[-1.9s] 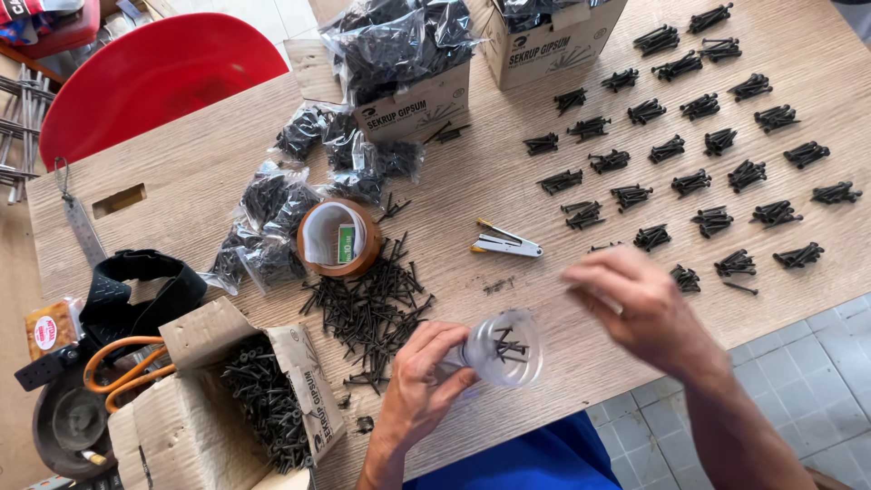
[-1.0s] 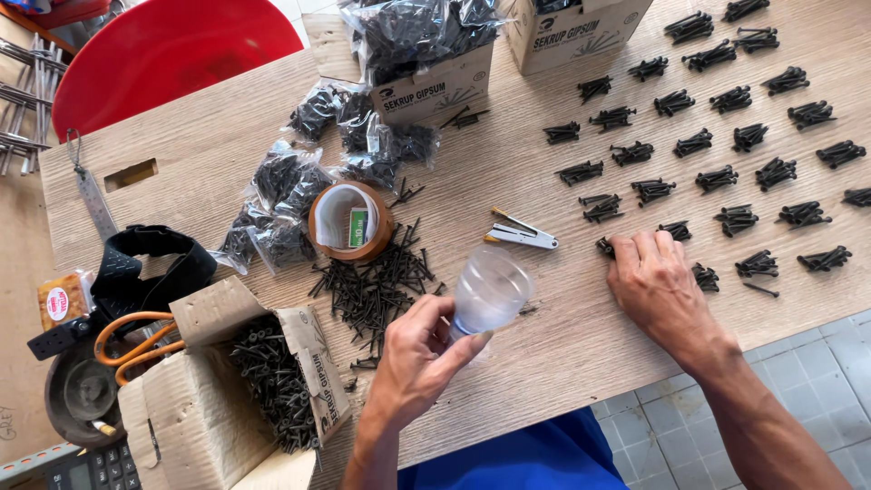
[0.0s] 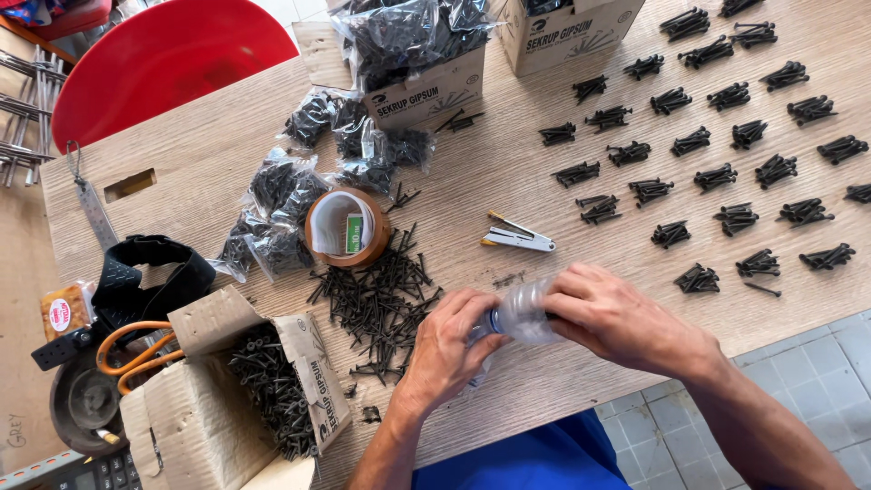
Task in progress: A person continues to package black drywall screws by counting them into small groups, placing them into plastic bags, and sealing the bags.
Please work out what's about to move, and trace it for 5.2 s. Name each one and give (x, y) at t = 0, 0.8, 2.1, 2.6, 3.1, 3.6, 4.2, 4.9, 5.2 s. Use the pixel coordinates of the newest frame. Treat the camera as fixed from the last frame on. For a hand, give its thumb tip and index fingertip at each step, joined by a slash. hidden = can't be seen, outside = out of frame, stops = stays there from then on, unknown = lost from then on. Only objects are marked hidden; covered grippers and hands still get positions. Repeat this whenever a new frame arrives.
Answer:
clear plastic bottle-top funnel: (523, 312) (480, 364) (524, 293) (527, 302) (482, 353) (487, 315) (523, 291) stops
small bunch of black screws: (562, 277) (463, 349) hidden hidden hidden hidden hidden hidden hidden
small bunch of black screws: (597, 208) (591, 207) (586, 253) (553, 298) (471, 339) hidden hidden hidden hidden
small bunch of black screws: (577, 173) (577, 173) (577, 173) (577, 173) (566, 174) (567, 210) (576, 245) (576, 253) (555, 279)
left hand: (513, 337)/(499, 305) (471, 364)/(466, 328) (508, 330)/(495, 302) (519, 328)/(507, 296) (476, 355)/(470, 319) (475, 359)/(460, 326) (508, 325)/(493, 300) (507, 322)/(496, 292) (507, 322)/(500, 290)
right hand: (544, 328)/(535, 308) (594, 218)/(588, 193) (602, 263)/(602, 256) (541, 314)/(548, 298) (572, 182)/(563, 158) (590, 202)/(591, 210) (588, 254)/(599, 244) (593, 255)/(599, 253) (561, 290)/(573, 282)

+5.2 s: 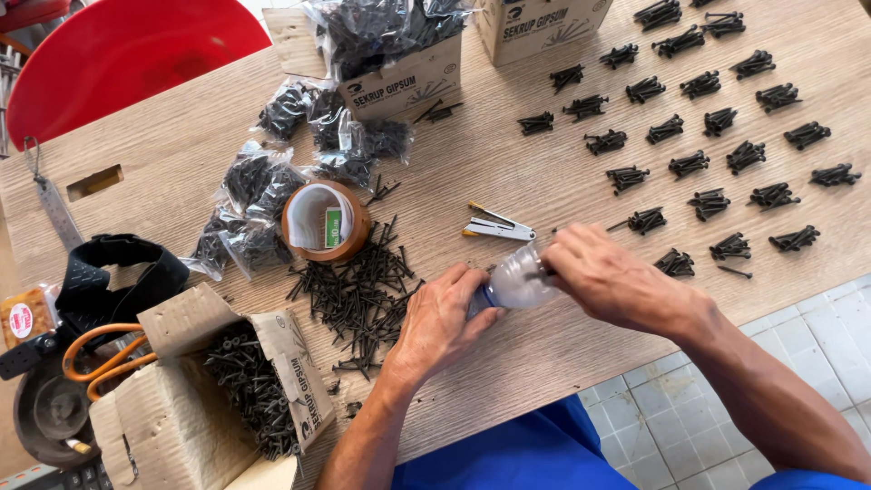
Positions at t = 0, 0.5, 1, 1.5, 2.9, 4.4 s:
clear plastic bottle-top funnel: (517, 280) (511, 289) (505, 289) (507, 291) (447, 303) (460, 326)
small bunch of black screws: (543, 271) (518, 283) (511, 284) (514, 284) hidden hidden
small bunch of black screws: (535, 122) (535, 122) (535, 122) (535, 122) hidden (452, 316)
left hand: (497, 315)/(489, 283) (492, 317)/(485, 284) (488, 317)/(479, 288) (489, 318)/(477, 288) (439, 352)/(434, 313) (451, 332)/(444, 296)
right hand: (549, 281)/(561, 273) (623, 237)/(609, 226) (584, 246)/(596, 243) (575, 255)/(579, 254) (552, 132)/(549, 127) (506, 351)/(468, 322)

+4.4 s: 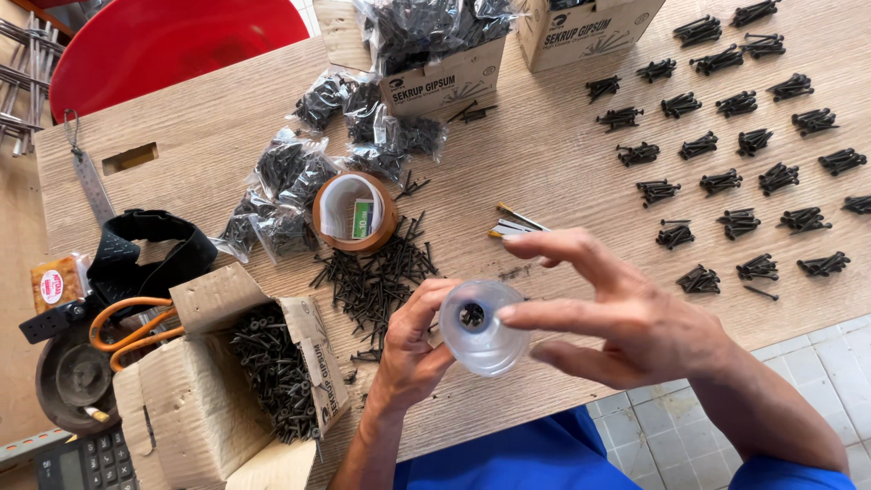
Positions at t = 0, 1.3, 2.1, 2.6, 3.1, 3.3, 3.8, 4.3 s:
clear plastic bottle-top funnel: (483, 325) (564, 121) stops
left hand: (476, 330)/(472, 295) (472, 275)/(477, 270) (450, 258)/(441, 248) (439, 263)/(454, 256) (463, 263)/(467, 260) (453, 260)/(450, 254) (475, 288)/(470, 263) (463, 267)/(464, 267)
right hand: (537, 351)/(504, 319) (491, 312)/(483, 268) (494, 250)/(504, 240) (481, 270)/(476, 242) (482, 261)/(478, 258) (491, 258)/(483, 256) (487, 276)/(482, 269) (487, 264)/(485, 261)

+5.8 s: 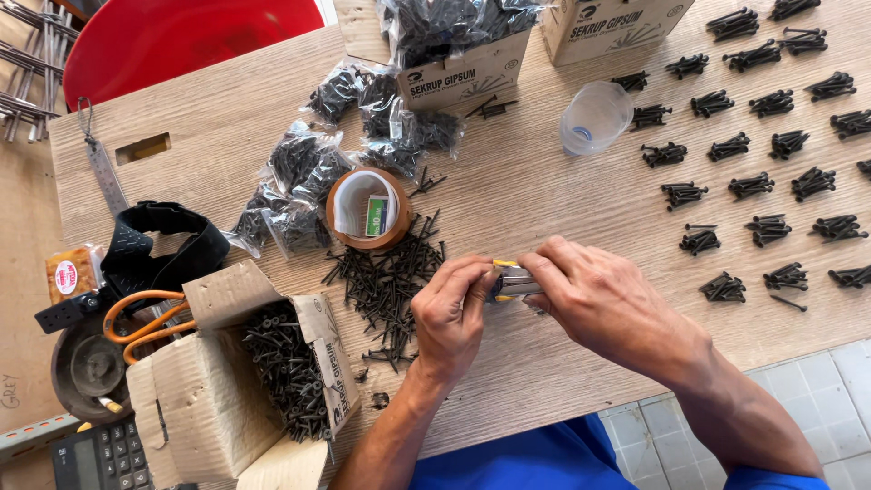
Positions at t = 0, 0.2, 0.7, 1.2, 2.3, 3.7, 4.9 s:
small clear plastic bag of screws: (495, 287) (495, 288) (489, 296) (487, 303) (496, 290) (487, 317) (488, 268)
small white and yellow stapler: (520, 280) (520, 281) (517, 287) (518, 291) (541, 224) stops
left hand: (492, 269)/(496, 268) (495, 272)/(497, 270) (531, 309)/(512, 266) (526, 300)/(515, 284) (477, 264)/(481, 268) (486, 271)/(489, 284) (491, 279)/(465, 237)
right hand: (529, 294)/(527, 266) (534, 297)/(540, 278) (543, 289)/(547, 281) (543, 288)/(542, 285) (508, 256)/(484, 250) (507, 279)/(513, 282) (498, 287)/(493, 222)

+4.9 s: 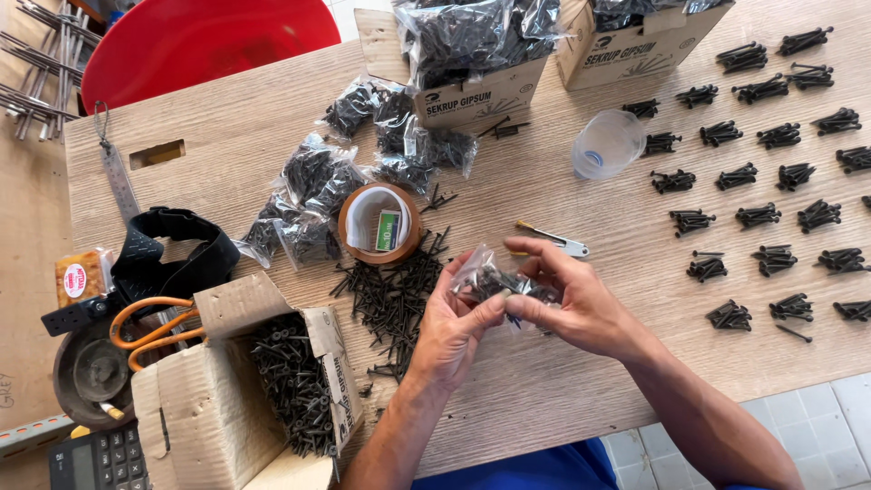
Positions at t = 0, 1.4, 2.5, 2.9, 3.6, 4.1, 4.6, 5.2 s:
clear plastic bottle-top funnel: (607, 144) (607, 144) (599, 145) (560, 185) (543, 237) (539, 241) (549, 250) (545, 257)
small clear plastic bag of screws: (498, 286) (510, 163) stops
left hand: (500, 296)/(475, 253) (366, 285)/(362, 273) (471, 298)/(470, 306) (480, 304)/(465, 307) (486, 311)/(467, 311) (482, 309)/(471, 306) (474, 311)/(472, 302) (475, 311)/(471, 300)
right hand: (508, 306)/(505, 241) (396, 233)/(393, 231) (560, 179)/(581, 152) (592, 212)/(593, 197) (596, 249)/(589, 234) (591, 251)/(583, 234) (606, 256)/(595, 244) (595, 263)/(583, 255)

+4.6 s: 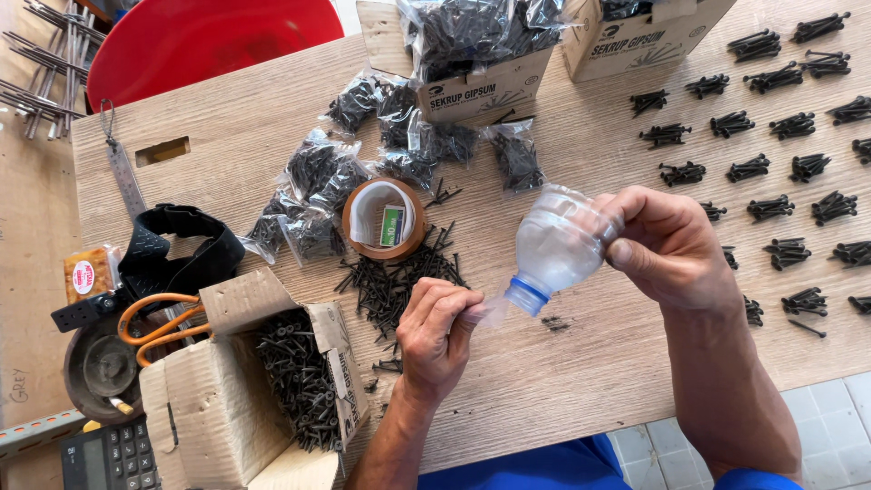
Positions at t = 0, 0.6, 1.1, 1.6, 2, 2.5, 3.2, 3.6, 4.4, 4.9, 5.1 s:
clear plastic bottle-top funnel: (557, 245) (552, 252) (540, 247) (530, 250) (531, 240) (517, 255) (502, 268) (487, 275) (491, 283) (513, 294) (545, 311)
empty small clear plastic bag: (490, 312) (489, 310) (491, 315) (498, 334) (491, 314) (489, 331) (479, 360) (475, 356) (501, 351) hidden hidden
left hand: (480, 307)/(479, 298) (481, 306)/(477, 296) (489, 304)/(481, 298) (496, 314)/(494, 281) (477, 300)/(481, 275) (479, 294)/(486, 272) (484, 299)/(491, 303) (464, 294)/(480, 305) (500, 326)/(501, 305) (515, 343)/(515, 313) (534, 355)/(518, 343)
right hand: (616, 250)/(605, 238) (604, 258)/(592, 250) (585, 263)/(576, 248) (566, 271)/(560, 262) (566, 257)/(561, 244) (546, 270)/(551, 270) (530, 284)/(527, 280) (490, 315)/(486, 252) (506, 310)/(485, 267) (540, 341)/(515, 288) (697, 318)/(683, 277)

